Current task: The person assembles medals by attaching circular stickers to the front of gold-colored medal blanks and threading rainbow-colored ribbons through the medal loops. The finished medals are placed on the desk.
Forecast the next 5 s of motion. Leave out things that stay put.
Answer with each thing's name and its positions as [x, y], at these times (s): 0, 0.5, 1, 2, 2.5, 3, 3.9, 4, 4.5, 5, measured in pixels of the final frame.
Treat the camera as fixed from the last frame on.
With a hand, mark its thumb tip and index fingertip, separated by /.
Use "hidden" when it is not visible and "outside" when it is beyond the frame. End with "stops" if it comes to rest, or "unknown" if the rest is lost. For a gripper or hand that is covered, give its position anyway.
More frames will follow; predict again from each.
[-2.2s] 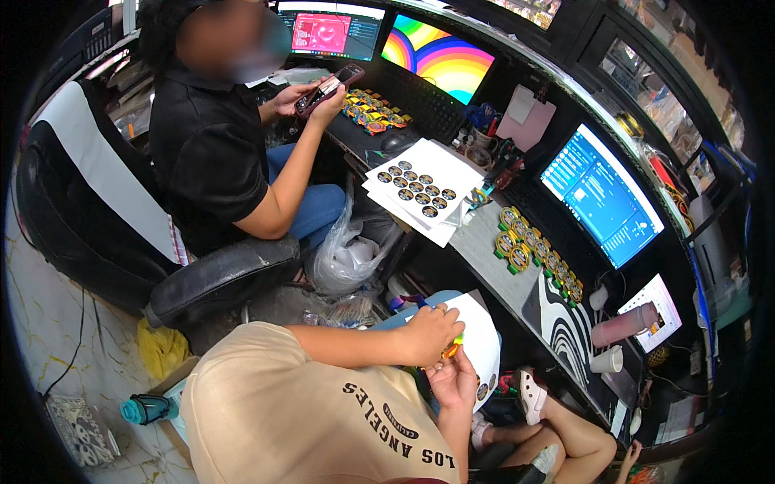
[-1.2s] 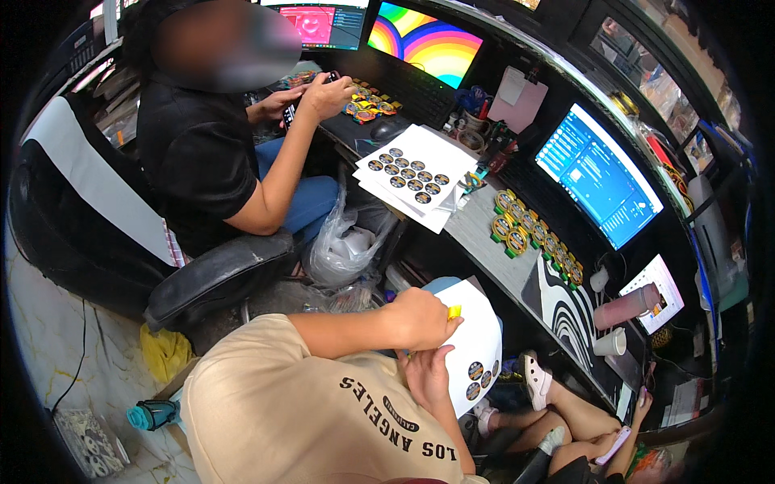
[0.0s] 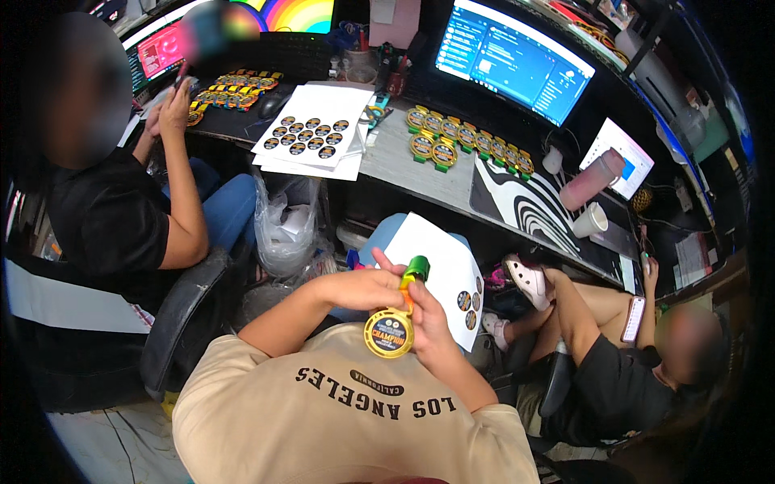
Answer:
gold medal with champion sticker and rainbow ribbon: [389, 333] [371, 323] [373, 332] [386, 307] [331, 270] [397, 245] [424, 240] [405, 246] [395, 260] [347, 248]
left hand: [410, 304]/[403, 316] [407, 300]/[409, 313] [402, 318]/[421, 329] [455, 244]/[445, 272] [468, 156]/[457, 181] [484, 133]/[474, 158] [501, 90]/[496, 115] [500, 89]/[496, 115] [497, 79]/[493, 108] [470, 164]/[470, 149]
right hand: [411, 283]/[387, 269] [448, 212]/[436, 212] [525, 167]/[518, 157] [607, 213]/[583, 202] [542, 182]/[551, 167] [479, 190]/[498, 131] [482, 162]/[508, 153] [483, 162]/[508, 150] [493, 174]/[491, 164] [583, 147]/[571, 139]

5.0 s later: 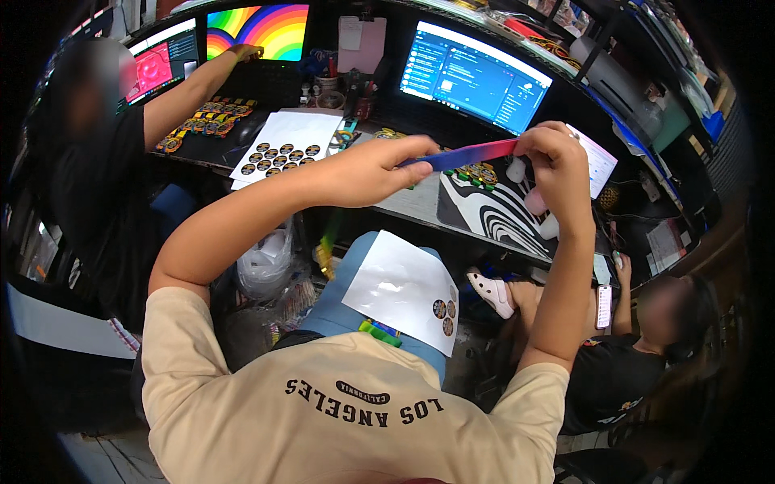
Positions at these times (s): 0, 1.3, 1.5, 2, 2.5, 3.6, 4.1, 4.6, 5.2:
gold medal with champion sticker and rainbow ribbon: [325, 260] [329, 315] [385, 295] [354, 268] [405, 268] [400, 273] [432, 300] [405, 316] [410, 264]
left hand: [431, 176]/[430, 163] [402, 200]/[409, 223] [409, 187]/[418, 208] [442, 177]/[450, 166] [441, 163]/[440, 149] [418, 165]/[434, 143] [403, 293]/[436, 279] [410, 276]/[426, 273] [406, 254]/[415, 232]
right hand: [535, 152]/[522, 145] [464, 232]/[462, 229] [450, 235]/[446, 230] [410, 238]/[408, 224] [395, 263]/[401, 245] [411, 258]/[420, 248] [421, 269]/[419, 262] [444, 280]/[447, 281] [421, 259]/[432, 230]

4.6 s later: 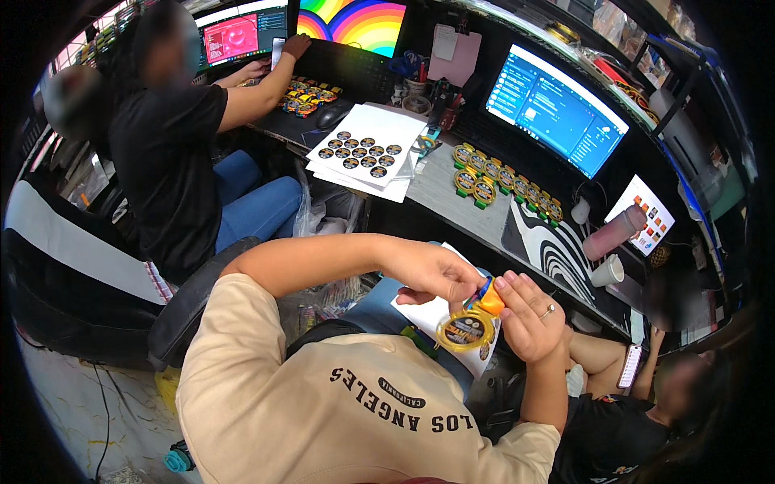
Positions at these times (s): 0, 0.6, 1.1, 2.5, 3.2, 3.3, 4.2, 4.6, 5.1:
gold medal with champion sticker and rainbow ribbon: [465, 330] [475, 282] [478, 265] [499, 204] stops
blank gold medal with rainbow ribbon: hidden hidden hidden hidden hidden hidden [434, 321] [437, 318] [468, 309]
white sticker sheet with a few stickers left: [438, 309] [438, 309] [438, 309] [438, 309] [438, 309] [438, 309] [469, 275] [476, 261] [483, 273]
left hand: [475, 293]/[485, 294] [473, 271]/[484, 252] [468, 267]/[477, 255] [500, 243]/[500, 223] [504, 243]/[501, 223] [504, 243]/[502, 223] [421, 285]/[435, 282] [424, 270]/[438, 271] [381, 330]/[411, 314]
right hand: [503, 304]/[506, 306] [484, 279]/[500, 253] [486, 263]/[502, 239] [502, 201]/[508, 201] [501, 202]/[507, 205] [501, 202]/[508, 206] [436, 379]/[431, 366] [429, 341]/[433, 334] [476, 324]/[483, 319]

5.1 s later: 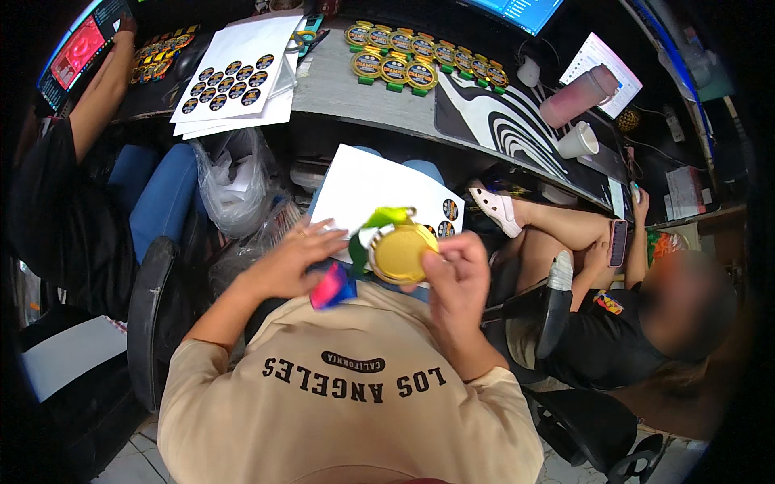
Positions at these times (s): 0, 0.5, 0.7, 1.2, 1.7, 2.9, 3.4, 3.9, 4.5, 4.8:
blank gold medal with rainbow ribbon: [402, 253] [346, 214] [365, 212] [419, 201] [419, 201] [427, 198] stops
left hand: [321, 279]/[347, 251] [350, 201]/[368, 198] [376, 206]/[387, 203] [429, 196]/[440, 196] [428, 197]/[439, 196] [435, 190]/[443, 194] stops
right hand: [423, 259]/[432, 248] [427, 231]/[432, 221] [432, 236]/[439, 220] [434, 233]/[441, 227] stops

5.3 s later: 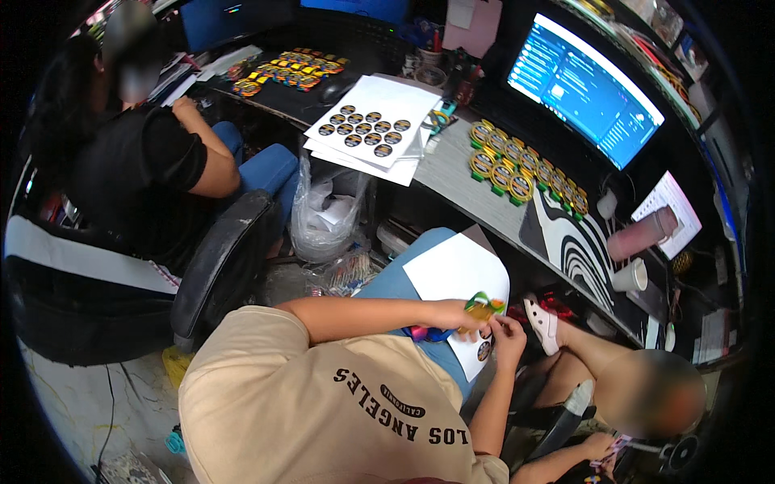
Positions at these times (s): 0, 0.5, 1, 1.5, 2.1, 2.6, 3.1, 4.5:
blank gold medal with rainbow ribbon: [480, 315] [428, 328] [438, 318] [426, 320] [438, 334] hidden hidden hidden
white sticker sheet with a few stickers left: [461, 284] [463, 294] [467, 289] [470, 291] [478, 290] [471, 291] [475, 291] [468, 276]
left hand: [484, 327]/[490, 328] [428, 346]/[434, 345] [442, 334]/[454, 324] [435, 329]/[441, 318] [468, 290]/[483, 302] [460, 295]/[474, 304] [462, 300]/[475, 310] [449, 283]/[472, 294]
right hand: [495, 322]/[499, 318] [492, 319]/[501, 315] [501, 321]/[506, 318] [492, 321]/[499, 319] [484, 321]/[490, 312] [484, 323]/[489, 318] [484, 323]/[488, 321] [499, 341]/[505, 335]

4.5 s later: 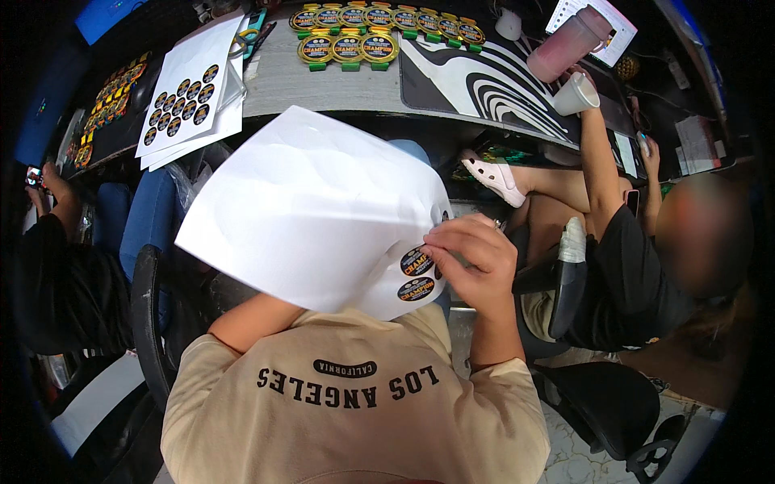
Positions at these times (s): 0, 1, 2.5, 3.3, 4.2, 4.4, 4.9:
blank gold medal with rainbow ribbon: hidden hidden [307, 271] [303, 268] [298, 245] [327, 261] [243, 244]
white sticker sheet with a few stickers left: [317, 215] [281, 223] [327, 217] [320, 219] [330, 205] [340, 198] [331, 233]
round black champion sticker: [417, 260] [407, 272] [405, 277] [405, 283] [429, 237] [471, 221] [403, 217]
left hand: [336, 210]/[379, 199] [301, 228]/[374, 208] [353, 312]/[380, 249] [348, 314]/[378, 245] [330, 231]/[360, 218] [360, 245]/[369, 236] [253, 233]/[256, 218]
right hand: [433, 248]/[434, 240] [431, 268]/[427, 258] [423, 261]/[423, 248] [424, 271]/[423, 258] [448, 230]/[444, 231] [487, 216]/[490, 213] [413, 207]/[412, 202]

